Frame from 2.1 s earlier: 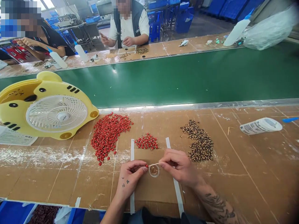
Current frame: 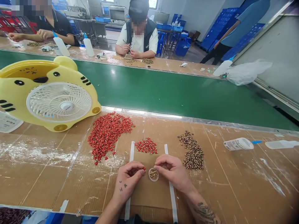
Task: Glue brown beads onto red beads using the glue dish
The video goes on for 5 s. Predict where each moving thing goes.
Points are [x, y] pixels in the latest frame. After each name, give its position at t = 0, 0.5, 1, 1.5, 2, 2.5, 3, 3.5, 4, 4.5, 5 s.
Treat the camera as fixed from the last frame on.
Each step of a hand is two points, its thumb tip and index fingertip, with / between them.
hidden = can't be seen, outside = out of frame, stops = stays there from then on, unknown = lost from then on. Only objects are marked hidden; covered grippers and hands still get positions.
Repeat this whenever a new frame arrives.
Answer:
wooden toothpick: [154, 174] [154, 174] [154, 174] [154, 174] [154, 174] [154, 174] [153, 175] [152, 175] [154, 174] [157, 163] [154, 163]
red bead: [144, 169] [144, 171] [144, 171] [147, 171] [144, 150] hidden hidden hidden hidden hidden hidden
brown bead: [155, 166] [146, 170] [145, 170] [147, 170] hidden hidden hidden hidden hidden hidden hidden
left hand: [144, 170]/[145, 169] [143, 171]/[146, 171] [143, 172]/[147, 172] [144, 174]/[147, 175] [142, 152]/[146, 153] [115, 153]/[117, 152] [113, 158]/[117, 160] [123, 155]/[127, 156] [145, 164]/[147, 162] [147, 166]/[149, 164] [148, 166]/[149, 164]
right hand: [155, 166]/[156, 167] [145, 172]/[146, 175] [147, 172]/[144, 175] [148, 173]/[146, 176] [157, 158]/[155, 155] [154, 170]/[153, 169] [158, 177]/[156, 180] [156, 172]/[156, 175] [156, 172]/[158, 176] [165, 162]/[163, 166] [160, 160]/[162, 167]

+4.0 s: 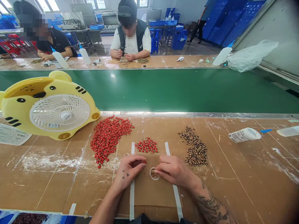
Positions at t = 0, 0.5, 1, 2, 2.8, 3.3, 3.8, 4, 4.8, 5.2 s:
wooden toothpick: [155, 173] [156, 162] [153, 163] [154, 173] stops
red bead: [145, 163] [148, 164] [148, 164] [147, 163] [145, 161] [144, 162] [145, 161] [145, 162] [145, 150] hidden
left hand: [145, 164]/[147, 162] [147, 166]/[149, 164] [148, 166]/[149, 164] [147, 165]/[148, 163] [145, 163]/[146, 161] [146, 163]/[146, 161] [144, 163]/[147, 161] [144, 164]/[146, 163] [143, 150]/[147, 149] [115, 156]/[118, 153]
right hand: [156, 171]/[159, 175] [163, 160]/[163, 164] [159, 159]/[162, 166] [185, 141]/[182, 144] [152, 159]/[148, 162] [147, 161]/[144, 164] [147, 161]/[146, 160] [147, 162]/[146, 162] [166, 151]/[163, 152] [160, 168]/[158, 166]

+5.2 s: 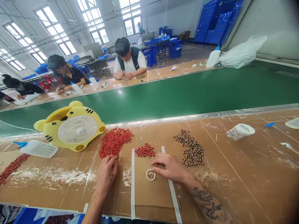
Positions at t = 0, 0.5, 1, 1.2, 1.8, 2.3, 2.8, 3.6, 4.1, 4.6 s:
wooden toothpick: [151, 174] [150, 174] [151, 174] [153, 175] [152, 175] [152, 170] [149, 165] [152, 174] stops
red bead: hidden hidden hidden [136, 165] [143, 167] [144, 167] [145, 168] [144, 168] stops
left hand: [118, 161]/[121, 159] [116, 160]/[119, 161] [123, 164]/[127, 161] [135, 166]/[135, 165] [143, 169]/[143, 167] [144, 168]/[144, 167] [144, 169]/[144, 168] [144, 169]/[144, 168] stops
right hand: [154, 169]/[153, 168] [152, 170]/[152, 173] [151, 170]/[152, 173] [154, 172]/[157, 175] [152, 171]/[156, 175] [154, 167]/[157, 171] [151, 161]/[154, 166] [159, 162]/[163, 164] [176, 137]/[175, 140] [160, 153]/[159, 155]

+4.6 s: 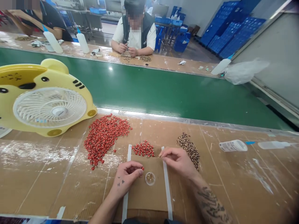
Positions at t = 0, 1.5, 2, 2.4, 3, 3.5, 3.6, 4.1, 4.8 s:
wooden toothpick: [150, 178] [150, 178] [150, 178] [150, 178] [149, 177] [149, 178] [149, 178] [151, 178] [149, 167]
red bead: [143, 168] [143, 169] [144, 154] hidden hidden hidden hidden hidden hidden
brown bead: [159, 156] [144, 168] hidden hidden hidden hidden hidden hidden hidden
red bead: hidden hidden hidden hidden hidden [134, 165] [138, 167] [142, 168] [142, 169]
left hand: [143, 170]/[142, 169] [142, 171]/[144, 172] [142, 155]/[146, 154] [143, 144]/[146, 144] [117, 156]/[120, 158] [133, 166]/[137, 165] [137, 168]/[140, 166] [142, 170]/[144, 168] [142, 170]/[144, 169]
right hand: [164, 157]/[162, 158] [145, 169]/[143, 173] [155, 158]/[152, 157] [162, 155]/[160, 159] [151, 174]/[152, 176] [152, 176]/[152, 179] [152, 175]/[152, 178] [153, 175]/[156, 181] [154, 164]/[156, 170]

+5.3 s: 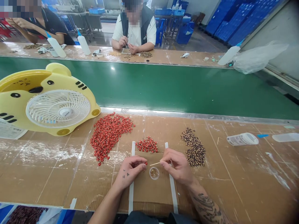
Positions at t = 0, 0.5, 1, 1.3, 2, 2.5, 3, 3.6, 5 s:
wooden toothpick: [155, 164] [155, 172] stops
brown bead: hidden hidden hidden hidden [156, 155] [149, 158] [149, 161] [148, 159] hidden
left hand: [146, 165]/[147, 164] [146, 165]/[147, 163] [146, 165]/[147, 163] [146, 165]/[146, 163] [146, 162]/[149, 161] [146, 161]/[148, 160] [145, 162]/[148, 163] [144, 162]/[147, 162] [129, 132]/[132, 135]
right hand: [161, 162]/[163, 167] [185, 140]/[181, 140] [184, 138]/[183, 142] [184, 140]/[183, 142] [159, 157]/[156, 157] [150, 159]/[150, 162] [150, 161]/[148, 163] [149, 161]/[147, 162] [157, 169]/[159, 171]

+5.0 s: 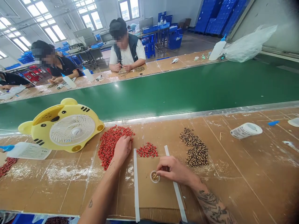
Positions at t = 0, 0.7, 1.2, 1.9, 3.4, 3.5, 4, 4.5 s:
wooden toothpick: [156, 175] [154, 176] [155, 176] [155, 173] [155, 174] [155, 176] [154, 176] [151, 166]
red bead: hidden [135, 159] [141, 165] [145, 169] stops
left hand: [130, 141]/[133, 143] [135, 160]/[134, 156] [142, 168]/[140, 165] [145, 168]/[144, 166] [147, 170]/[147, 167] stops
right hand: [156, 172]/[159, 175] [156, 173]/[159, 178] [156, 174]/[161, 178] [158, 171]/[162, 176] [158, 172]/[161, 177] [158, 174]/[161, 179] [157, 174]/[162, 181] [155, 165]/[158, 169]

